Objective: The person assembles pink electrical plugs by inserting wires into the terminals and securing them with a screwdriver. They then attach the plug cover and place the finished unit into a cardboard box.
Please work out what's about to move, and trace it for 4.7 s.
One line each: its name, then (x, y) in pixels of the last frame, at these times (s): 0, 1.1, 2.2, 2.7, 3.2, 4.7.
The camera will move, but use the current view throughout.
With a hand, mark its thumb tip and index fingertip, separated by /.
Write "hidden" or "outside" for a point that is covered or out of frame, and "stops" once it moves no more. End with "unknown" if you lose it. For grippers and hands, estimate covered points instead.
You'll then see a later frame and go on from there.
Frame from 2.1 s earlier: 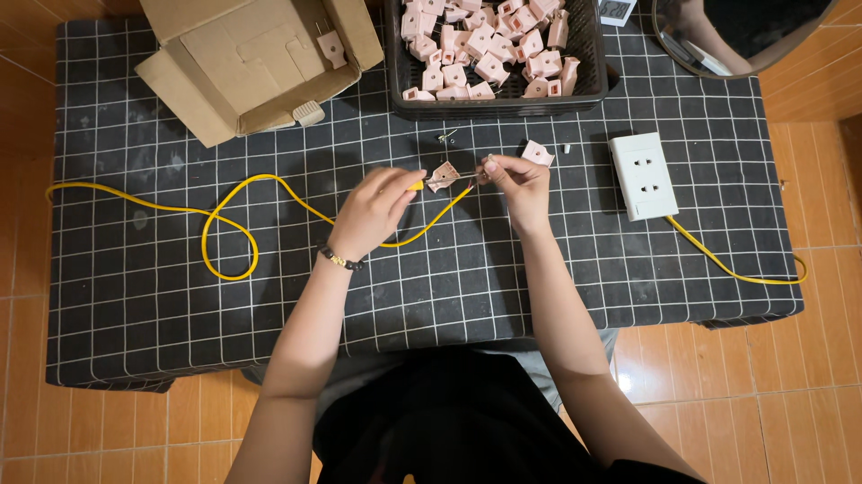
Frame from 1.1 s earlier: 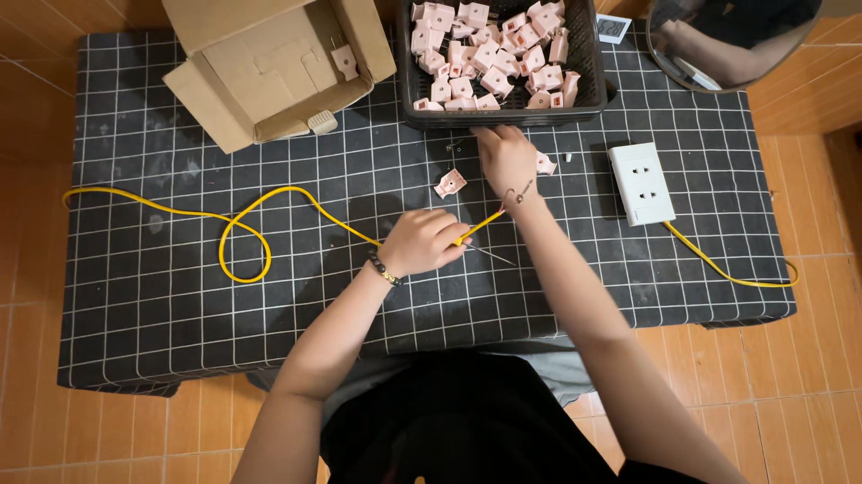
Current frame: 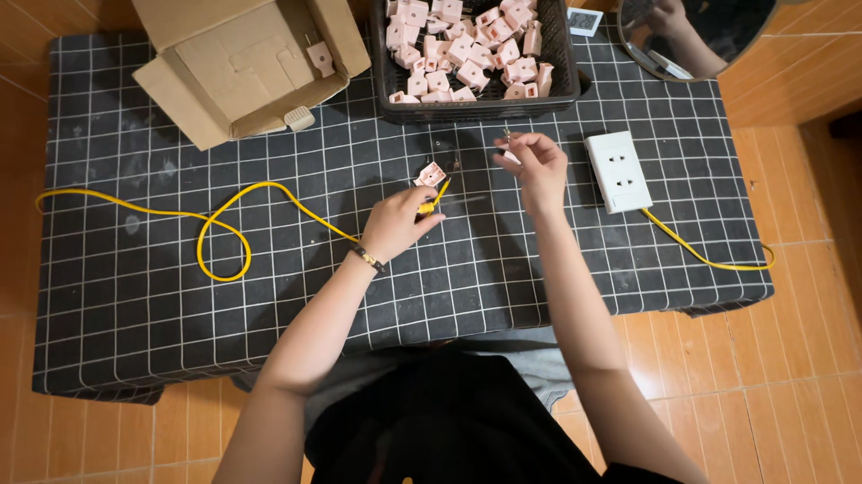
yellow-handled screwdriver: (432, 207) (396, 195) (405, 169) (403, 170) (395, 170) (395, 171)
metal plug pin: (500, 148) (422, 176) (461, 155) (462, 155) (455, 159) (457, 161)
left hand: (438, 215)/(437, 193) (420, 184)/(414, 175) (397, 176)/(403, 165) (395, 177)/(401, 166) (390, 167)/(397, 164) (395, 176)/(398, 159)
right hand: (511, 141)/(510, 144) (426, 171)/(422, 167) (467, 148)/(463, 140) (467, 148)/(464, 140) (451, 151)/(452, 146) (452, 148)/(454, 142)

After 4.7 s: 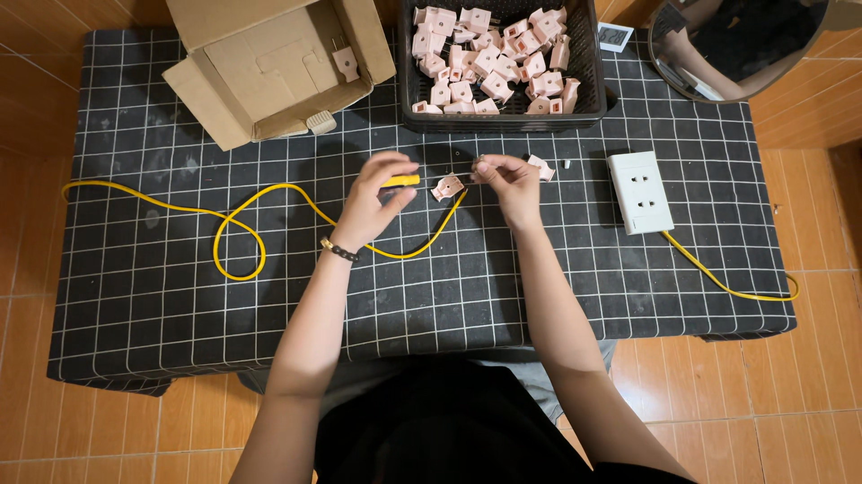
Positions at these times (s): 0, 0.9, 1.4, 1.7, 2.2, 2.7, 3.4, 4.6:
yellow-handled screwdriver: (412, 179) (386, 176) (386, 176) (386, 176) (386, 176) (386, 176) (392, 168) (408, 184)
yellow electrical cable: (294, 187) (296, 184) (276, 174) (275, 173) (272, 174) (273, 173) (280, 177) (281, 177)
metal plug pin: hidden (476, 170) (490, 188) (489, 200) (486, 212) (489, 215) hidden (496, 185)
metal plug pin: (475, 172) (496, 154) (493, 157) (480, 170) (471, 185) (470, 186) (477, 171) (474, 174)
left hand: (412, 184)/(416, 167) (458, 217)/(468, 200) (454, 214)/(474, 194) (445, 211)/(471, 197) (444, 209)/(467, 202) (447, 214)/(468, 208) (385, 174)/(390, 163) (406, 184)/(408, 179)
right hand: (471, 158)/(473, 152) (501, 139)/(501, 134) (500, 140)/(498, 137) (483, 155)/(480, 152) (471, 175)/(468, 171) (471, 174)/(468, 168) (483, 154)/(478, 148) (477, 159)/(476, 152)

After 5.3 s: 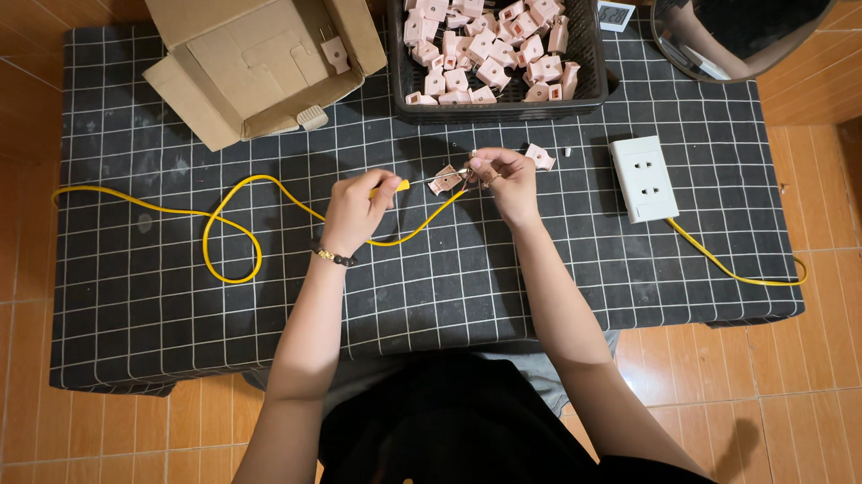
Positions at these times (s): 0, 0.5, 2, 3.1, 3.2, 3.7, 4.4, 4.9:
yellow-handled screwdriver: (401, 186) (399, 179) (409, 183) (374, 171) stops
pink plug housing half: (540, 157) (540, 157) (540, 157) (533, 158) (530, 150) (471, 159) stops
metal plug pin: (467, 169) (467, 169) (469, 171) (461, 145) (463, 138) (456, 137) (454, 146) (456, 145)
left hand: (397, 181)/(402, 180) (398, 181)/(397, 171) (401, 184)/(419, 168) (440, 197)/(443, 182) (440, 196)/(444, 180) (435, 200)/(448, 176) (435, 202)/(451, 178) (438, 206)/(453, 183)
right hand: (466, 156)/(468, 150) (462, 157)/(465, 152) (465, 154)/(467, 152) (514, 153)/(533, 136) (517, 140)/(529, 132) (483, 150)/(460, 135) (463, 158)/(460, 138) (466, 152)/(458, 145)

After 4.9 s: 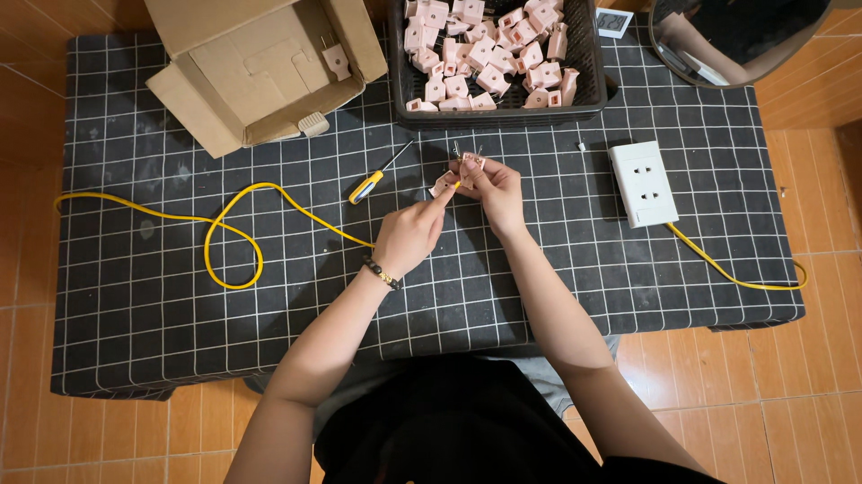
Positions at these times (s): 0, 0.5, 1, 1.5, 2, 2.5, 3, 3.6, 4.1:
yellow electrical cable: (275, 186) (293, 194) (295, 197) (293, 201) (293, 203) (292, 206) (292, 204) (292, 207) (285, 200)
pink plug housing half: (470, 169) (478, 167) (462, 179) (440, 211) (435, 219) (434, 223) (434, 224) (439, 222) (443, 196)
metal plug pin: hidden (488, 152) (469, 157) hidden hidden hidden hidden hidden (451, 178)
metal plug pin: (457, 152) (468, 155) (456, 158) hidden hidden hidden (425, 205) (434, 191) (440, 179)
left hand: (439, 212)/(454, 189) (452, 224)/(468, 198) (431, 197)/(438, 184) (428, 201)/(434, 194) (419, 194)/(426, 199) (422, 198)/(429, 203) (422, 193)/(431, 202) (430, 194)/(438, 188) (451, 211)/(450, 168)
right hand: (466, 158)/(459, 151) (483, 152)/(463, 149) (468, 163)/(446, 167) (438, 192)/(420, 200) (434, 201)/(420, 217) (432, 215)/(420, 227) (430, 211)/(419, 218) (429, 212)/(423, 214) (433, 189)/(426, 193)

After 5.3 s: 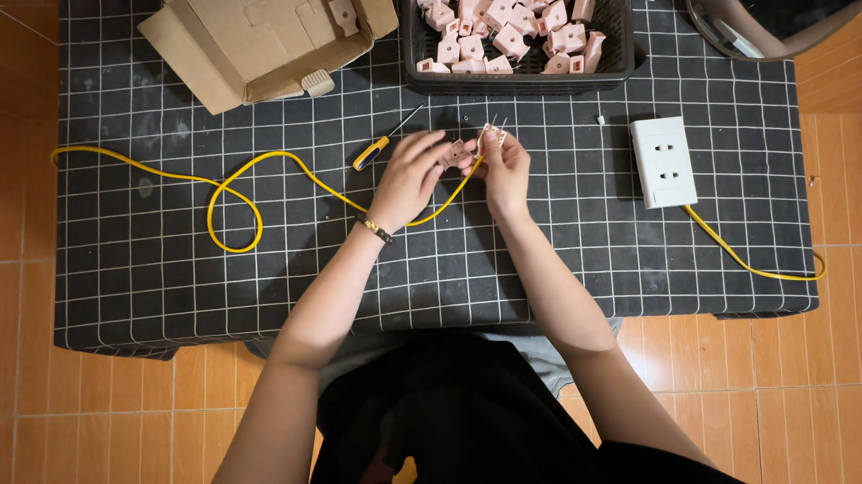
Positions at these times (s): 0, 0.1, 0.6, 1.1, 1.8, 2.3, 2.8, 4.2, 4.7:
pink plug housing half: (490, 140) (494, 140) (479, 143) (469, 152) (455, 162) (454, 159) (460, 159) (436, 167) (444, 170)
pink plug cover half: (455, 155) (456, 153) (432, 154) (440, 156) (451, 158) (452, 155) (460, 157) (436, 164) (444, 169)
metal plug pin: (502, 128) (506, 127) (489, 130) (478, 136) hidden hidden hidden hidden hidden
metal plug pin: (493, 124) (497, 123) (478, 127) (467, 134) hidden hidden hidden hidden hidden
small black screw: (465, 121) (465, 121) (465, 121) (465, 121) (465, 121) (465, 121) (465, 121) (465, 120) (450, 147)
left hand: (449, 159)/(460, 139) (454, 173)/(465, 153) (437, 152)/(428, 158) (429, 177)/(436, 154) (457, 176)/(462, 153) (453, 171)/(462, 149) (458, 180)/(462, 140) (436, 148)/(435, 140) (443, 155)/(447, 146)
right hand: (488, 120)/(473, 124) (492, 118)/(476, 120) (475, 127)/(461, 129) (462, 136)/(450, 138) (445, 147)/(434, 146) (451, 168)/(434, 142) (437, 158)/(436, 153) (462, 125)/(463, 114) (451, 142)/(447, 142)

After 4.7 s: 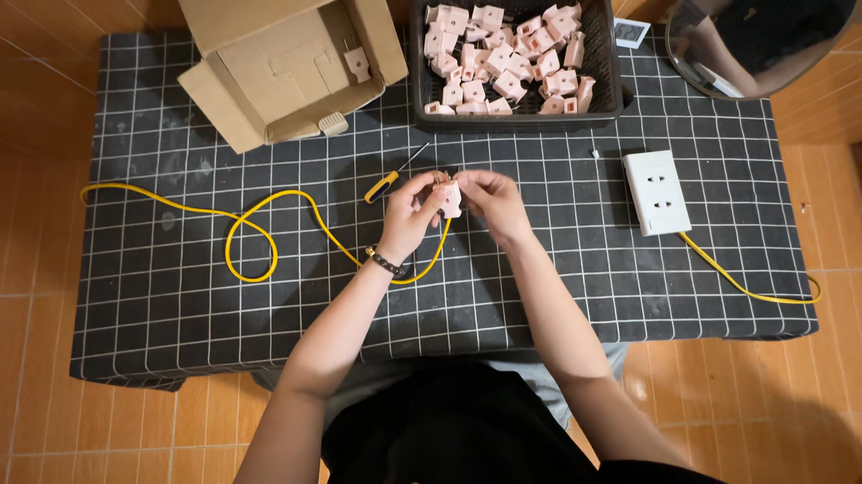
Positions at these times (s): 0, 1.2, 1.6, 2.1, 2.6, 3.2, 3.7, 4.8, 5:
yellow-handled screwdriver: (391, 177) (391, 177) (391, 177) (391, 177) (391, 177) (391, 177) (391, 177) (436, 186) (434, 186)
pink plug housing half: (448, 200) (480, 225) (498, 253) (491, 241) (471, 181) (445, 175) (446, 174) (492, 156) (491, 158)
pink plug cover half: (448, 199) (480, 224) (498, 252) (491, 240) (471, 180) (445, 174) (446, 173) (492, 155) (491, 156)
metal plug pin: hidden (488, 207) (509, 237) (501, 225) (477, 161) (445, 156) hidden (503, 141) (502, 142)
metal plug pin: hidden (479, 206) (498, 234) (492, 223) (466, 161) (436, 157) hidden (493, 137) (492, 138)
small black screw: (454, 179) (457, 175) hidden hidden hidden (444, 179) (446, 178) (491, 160) (490, 162)
left hand: (448, 186)/(451, 178) (464, 195)/(470, 171) (462, 195)/(473, 182) (451, 193)/(460, 187) (430, 184)/(436, 180) (441, 182)/(442, 176) (439, 177)/(436, 160) (435, 193)/(435, 180) (434, 193)/(435, 181)
right hand: (455, 175)/(450, 174) (472, 227)/(468, 222) (492, 258)/(487, 253) (488, 247)/(483, 244) (466, 191)/(465, 186) (434, 185)/(443, 175) (438, 184)/(445, 173) (481, 161)/(486, 157) (479, 162)/(486, 159)

